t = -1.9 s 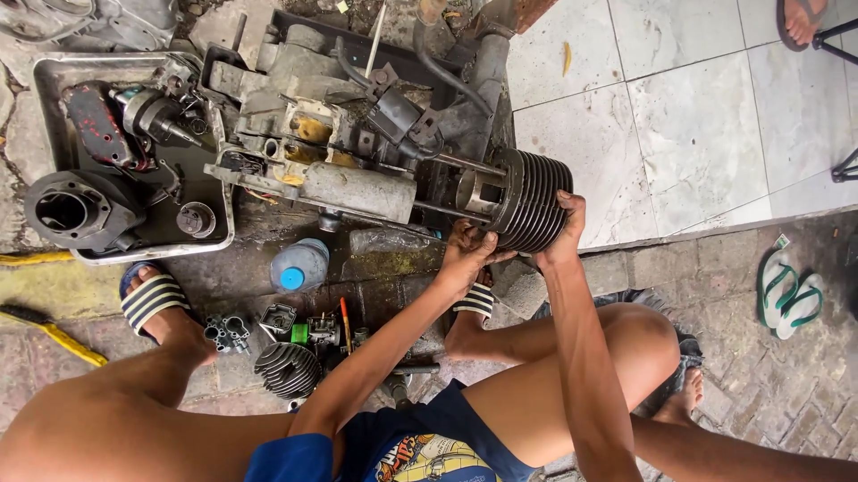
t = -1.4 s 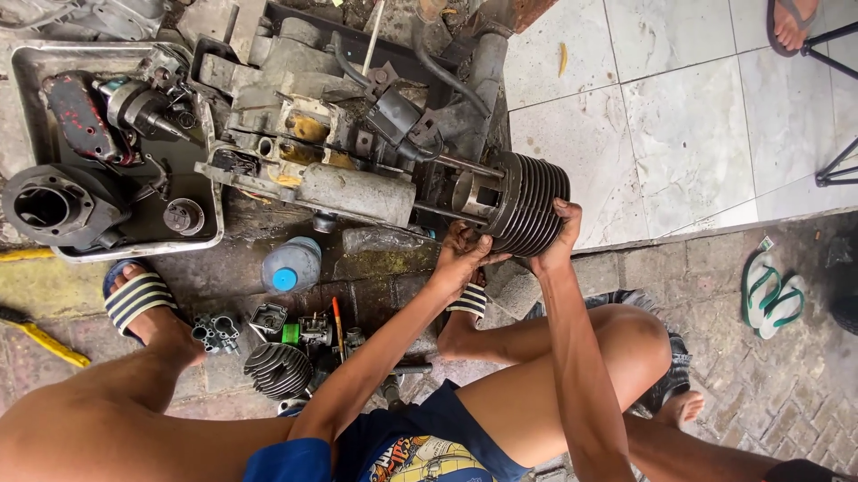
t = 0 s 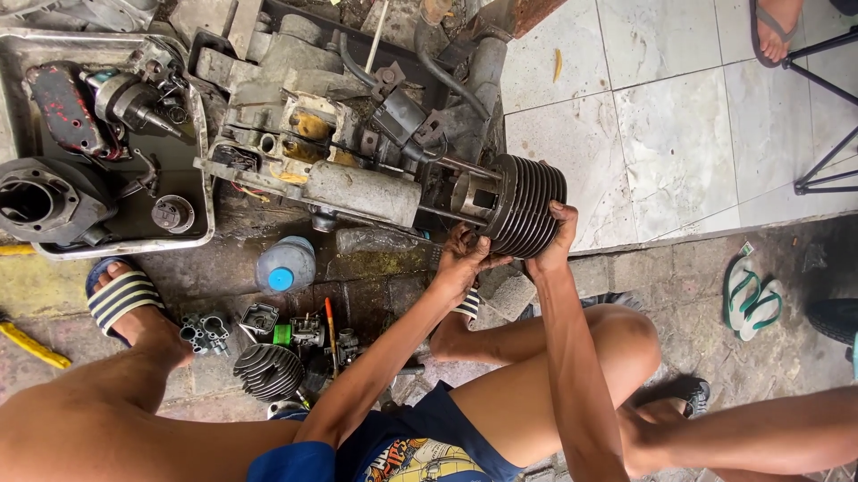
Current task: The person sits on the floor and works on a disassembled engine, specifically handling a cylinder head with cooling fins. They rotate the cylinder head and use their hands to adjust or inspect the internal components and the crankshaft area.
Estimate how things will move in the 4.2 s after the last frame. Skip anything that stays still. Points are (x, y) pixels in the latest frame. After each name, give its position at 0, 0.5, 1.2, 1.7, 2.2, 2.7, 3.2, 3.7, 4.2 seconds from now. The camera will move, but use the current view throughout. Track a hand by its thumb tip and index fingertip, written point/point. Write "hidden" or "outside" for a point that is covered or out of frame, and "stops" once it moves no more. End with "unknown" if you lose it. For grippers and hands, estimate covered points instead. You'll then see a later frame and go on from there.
left hand: (486, 242)/(481, 230) (484, 240)/(484, 231) (488, 240)/(478, 228) (488, 238)/(478, 227) (489, 238)/(482, 229) (487, 239)/(479, 230) (480, 225)/(482, 224) stops
right hand: (561, 210)/(546, 202) (557, 190)/(537, 182) (564, 209)/(547, 197) (563, 207)/(544, 194) (566, 203)/(546, 195) (565, 199)/(541, 192) (564, 204)/(543, 196) (558, 199)/(538, 195) (561, 207)/(544, 197)

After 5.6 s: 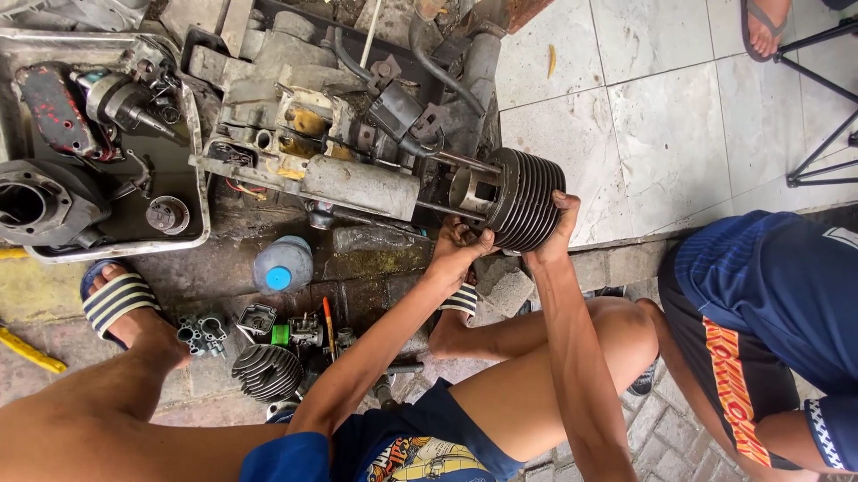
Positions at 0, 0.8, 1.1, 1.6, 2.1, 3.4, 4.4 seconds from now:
left hand: (486, 234)/(474, 223) (472, 215)/(477, 214) (472, 216)/(473, 216) (483, 211)/(477, 212) (480, 207)/(474, 211) (460, 207)/(459, 211) (452, 208)/(455, 220)

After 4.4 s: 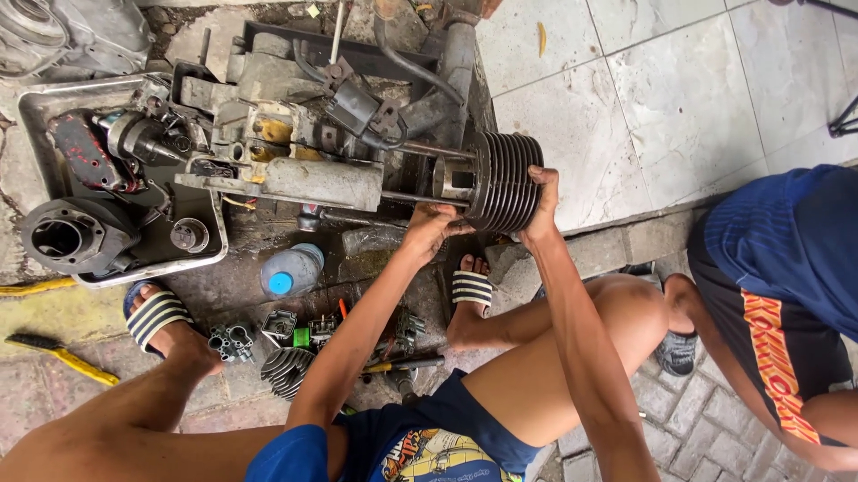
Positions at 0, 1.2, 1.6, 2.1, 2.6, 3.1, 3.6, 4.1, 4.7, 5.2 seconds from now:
left hand: (448, 206)/(454, 217) (452, 202)/(469, 198) (448, 204)/(465, 202) (446, 202)/(432, 213) (438, 199)/(447, 219) (435, 202)/(446, 226) (435, 198)/(447, 222) (482, 221)/(448, 214) (455, 217)/(440, 213) (425, 192)/(442, 206)

